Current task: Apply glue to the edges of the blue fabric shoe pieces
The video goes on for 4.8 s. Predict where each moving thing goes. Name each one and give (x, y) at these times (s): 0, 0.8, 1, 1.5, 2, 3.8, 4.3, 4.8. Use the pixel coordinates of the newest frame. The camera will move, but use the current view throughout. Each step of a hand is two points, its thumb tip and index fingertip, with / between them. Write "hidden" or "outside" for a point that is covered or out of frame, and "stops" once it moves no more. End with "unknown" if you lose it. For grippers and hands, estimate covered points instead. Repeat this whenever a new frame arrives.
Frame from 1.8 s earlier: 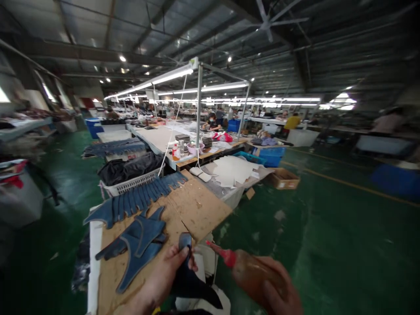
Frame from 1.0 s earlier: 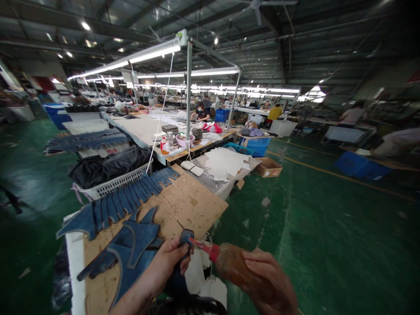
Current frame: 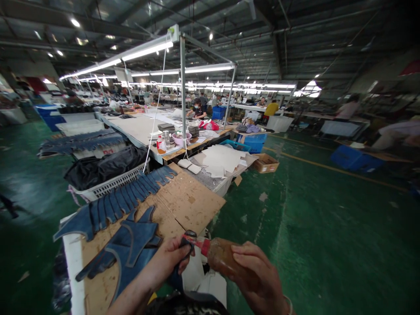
glue squeeze bottle with red nozzle: (226, 258) (238, 265) (237, 276) (232, 264) (235, 261) (267, 266) (244, 254) (222, 243)
blue fabric shoe piece: (177, 269) (139, 256) (133, 266) (130, 268) (132, 265) (221, 239) hidden hidden
left hand: (192, 244)/(192, 254) (176, 244)/(191, 237) (175, 245)/(189, 237) (172, 245)/(187, 238) (173, 244)/(186, 236) (203, 198)/(206, 198) unknown
right hand: (236, 272)/(235, 261) (249, 269)/(245, 257) (253, 283)/(242, 264) (241, 264)/(236, 254) (243, 260)/(237, 250) (282, 270)/(274, 251) unknown

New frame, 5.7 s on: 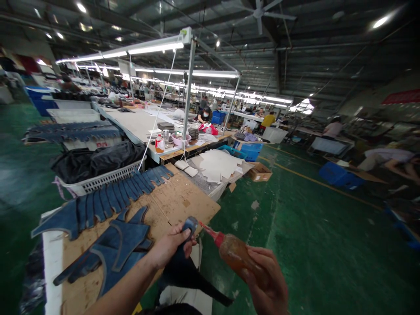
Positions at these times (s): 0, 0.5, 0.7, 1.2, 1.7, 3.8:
glue squeeze bottle with red nozzle: (238, 255) (237, 254) (241, 261) (247, 259) (249, 268) hidden
blue fabric shoe piece: (182, 270) (186, 277) (186, 278) (184, 277) (159, 233) hidden
left hand: (193, 230)/(192, 238) (199, 235)/(199, 242) (202, 238)/(201, 245) (203, 243)/(201, 251) (188, 240)/(201, 239) (184, 203)/(190, 201)
right hand: (244, 267)/(246, 257) (246, 269)/(247, 258) (247, 271)/(249, 260) (254, 268)/(256, 258) (259, 272)/(255, 261) (154, 192)/(156, 188)

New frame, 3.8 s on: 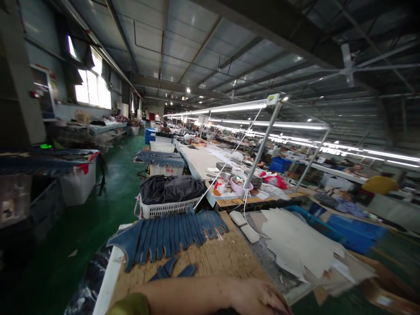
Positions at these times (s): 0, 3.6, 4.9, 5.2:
right hand: (229, 265)/(230, 257) outside outside outside

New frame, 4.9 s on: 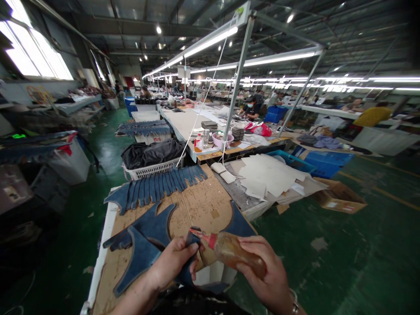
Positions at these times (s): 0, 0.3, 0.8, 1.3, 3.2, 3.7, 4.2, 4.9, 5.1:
glue squeeze bottle with red nozzle: (235, 252) (237, 254) (249, 248) (244, 257) hidden hidden (212, 241) (237, 237) (235, 232)
blue fabric shoe piece: (188, 271) (187, 270) (153, 229) (150, 243) hidden hidden hidden (190, 242) (190, 248)
left hand: (202, 243)/(202, 252) (203, 242)/(203, 251) (181, 233)/(195, 222) (174, 235)/(192, 224) unknown
right hand: (244, 262)/(243, 250) (244, 260)/(243, 248) (257, 248)/(254, 238) (252, 256)/(247, 247) unknown

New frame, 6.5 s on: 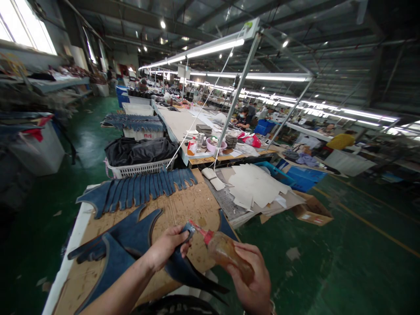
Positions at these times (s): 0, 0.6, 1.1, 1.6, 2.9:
glue squeeze bottle with red nozzle: (227, 253) (228, 254) (240, 255) (233, 280) (226, 280)
blue fabric shoe piece: (182, 267) (178, 266) (180, 259) (146, 251) (145, 248)
left hand: (192, 231)/(190, 240) (191, 233)/(188, 242) (186, 238)/(189, 243) (175, 239)/(191, 235) (176, 236)/(192, 232)
right hand: (230, 261)/(231, 250) (233, 264)/(234, 254) (247, 257)/(245, 247) (242, 279)/(238, 268) (235, 277)/(231, 268)

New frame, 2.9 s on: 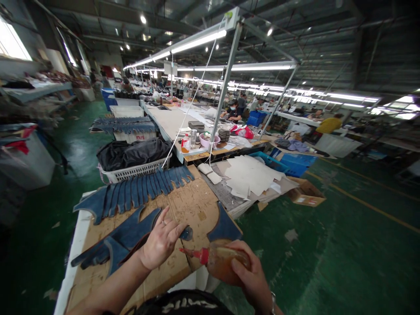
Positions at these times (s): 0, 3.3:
blue fabric shoe piece: (144, 242) (225, 229)
blue fabric shoe piece: (134, 227) (129, 235)
left hand: (175, 229)/(189, 224) (157, 220)/(152, 218)

